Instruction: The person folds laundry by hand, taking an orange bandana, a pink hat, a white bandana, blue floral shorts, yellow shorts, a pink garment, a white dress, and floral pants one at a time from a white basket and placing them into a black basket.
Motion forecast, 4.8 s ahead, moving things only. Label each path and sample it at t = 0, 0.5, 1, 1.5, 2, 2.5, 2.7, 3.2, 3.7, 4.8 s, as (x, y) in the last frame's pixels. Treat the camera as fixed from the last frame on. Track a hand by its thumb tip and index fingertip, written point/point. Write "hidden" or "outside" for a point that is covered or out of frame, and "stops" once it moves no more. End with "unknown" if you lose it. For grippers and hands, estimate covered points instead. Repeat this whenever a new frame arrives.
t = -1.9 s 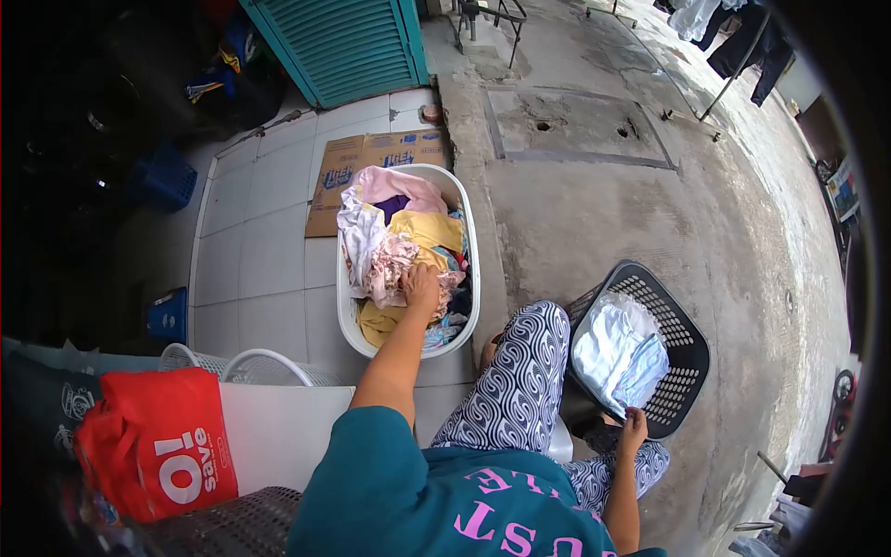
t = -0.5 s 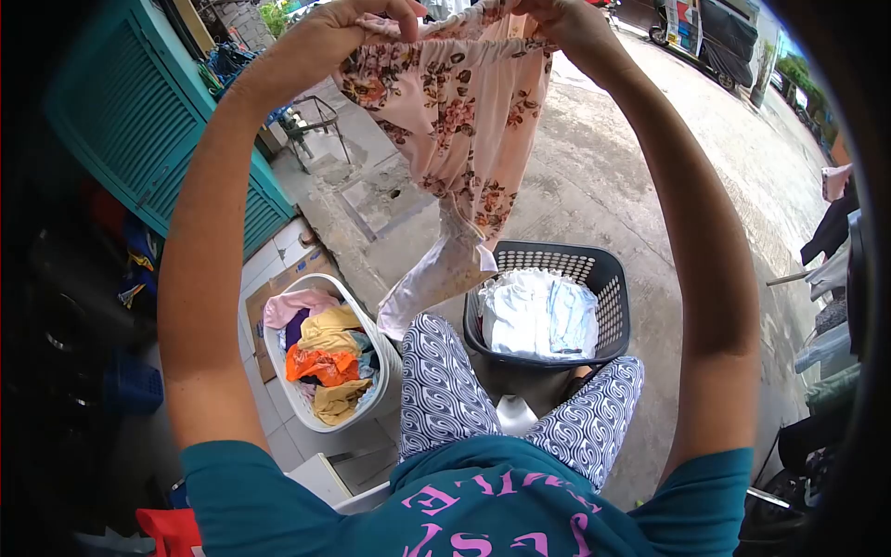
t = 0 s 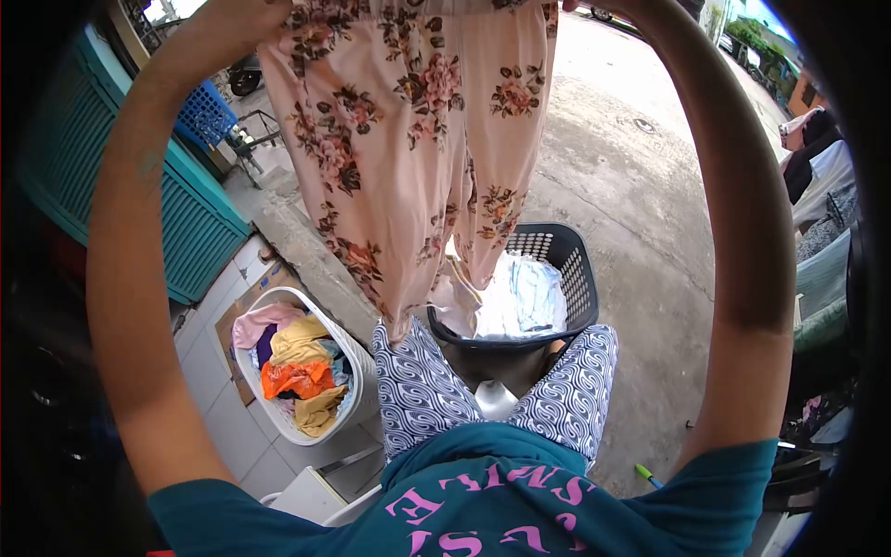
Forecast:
pink floral pants: (418, 139) (474, 120) (471, 146) (471, 153) (482, 139) (489, 187) (506, 177) (506, 130) (506, 159) (532, 150)
small white printed shorts: (454, 295) (430, 277) stops
left hand: (301, 2)/outside (346, 70)/(349, 59) (342, 80)/(347, 63) (412, 30)/(393, 19) (467, 17)/outside (456, 188)/(429, 161) (446, 212)/(445, 196) (422, 235)/(436, 220) (446, 274)/(455, 259) (448, 294)/(455, 275)
right hand: outside (546, 48)/(545, 50) (598, 90)/(592, 76) (518, 31)/(529, 34) (461, 6)/outside (364, 3)/outside outside outside unknown

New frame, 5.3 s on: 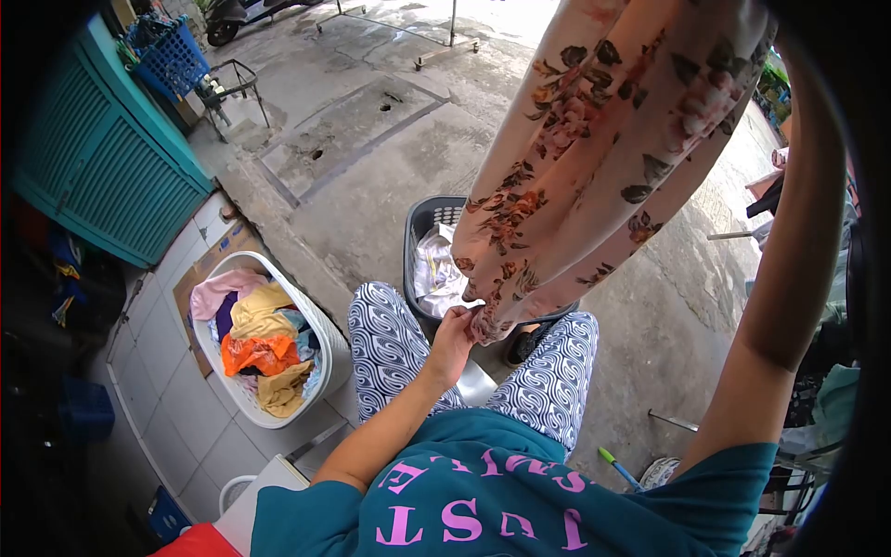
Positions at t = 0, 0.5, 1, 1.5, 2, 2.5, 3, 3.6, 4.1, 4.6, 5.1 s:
pink floral pants: (606, 153) (603, 167) (646, 143) (640, 144) (651, 155) (615, 238) (518, 331) (550, 364) (540, 208) (528, 270) (528, 270)
small white printed shorts: (439, 269) (439, 269) (439, 269) (439, 269) (439, 269) (439, 269) (439, 269) (439, 269) (439, 269) (520, 187) (613, 159)
left hand: (466, 312)/(471, 307) (472, 327)/(483, 308) (496, 352)/(504, 339) (524, 335)/(522, 311) (451, 306)/(458, 294) (436, 263)/(491, 265) (475, 271)/(495, 263) (534, 393)/(546, 375) (447, 306)/(452, 299) (464, 257)/(463, 248) (464, 177)/(466, 165)

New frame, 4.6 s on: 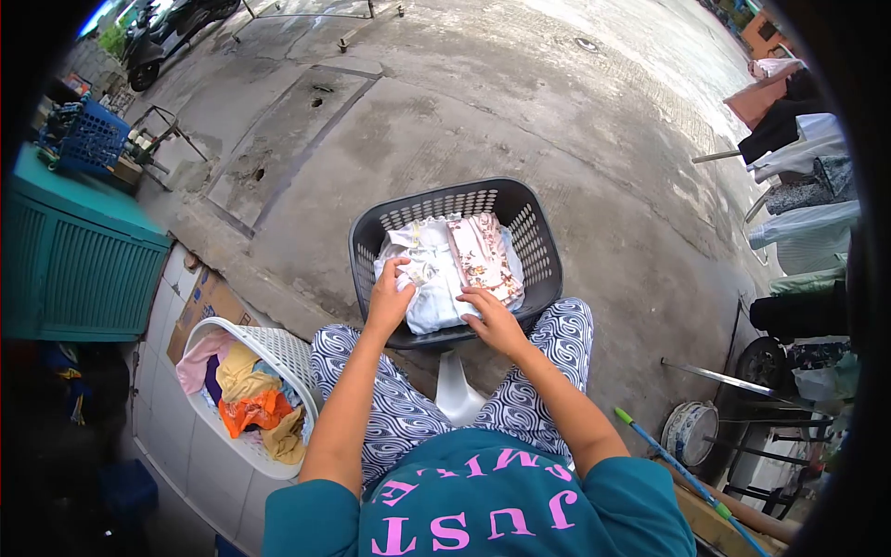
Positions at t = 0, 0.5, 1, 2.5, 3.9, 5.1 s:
small white printed shorts: (416, 259) (395, 294) (460, 268) (361, 235) (360, 395) (425, 293)
left hand: (411, 284)/(409, 272) (336, 268)/(335, 248) (424, 246)/(399, 225) (266, 288)/(274, 248) (356, 457)/(350, 439) (381, 344)/(369, 320)
right hand: (464, 320)/(460, 299) (487, 272)/(481, 253) (422, 197)/(412, 180) (354, 233)/(318, 186) (404, 419)/(403, 405) (478, 324)/(487, 321)

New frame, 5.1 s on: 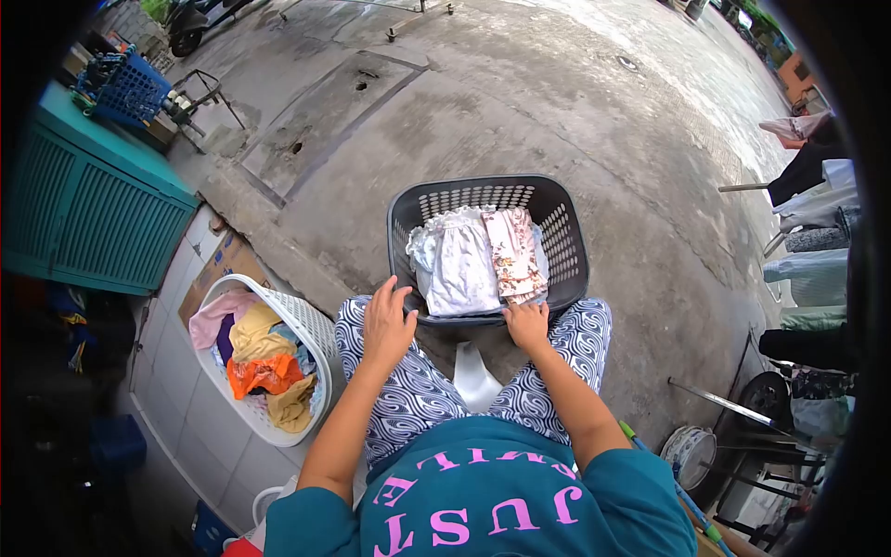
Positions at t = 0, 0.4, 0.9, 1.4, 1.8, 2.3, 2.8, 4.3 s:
orange paisley bandana: (263, 375) (263, 375) (247, 376) (215, 332) (248, 314) (293, 268) (380, 279) (392, 343)
left hand: (412, 314)/(404, 288) (361, 346)/(339, 322) (286, 373)/(277, 367) (234, 329)/(223, 314) (189, 322)/(172, 290) (175, 293)/(174, 287) (247, 382)/(261, 376) (257, 368)/(255, 352)
right hand: (503, 311)/(512, 310) (504, 311)/(513, 308) (512, 293)/(510, 292) (293, 333)/(292, 296) (362, 258)/(351, 235) (452, 172)/(456, 161) (579, 253)/(577, 246) (495, 231)/(485, 228)

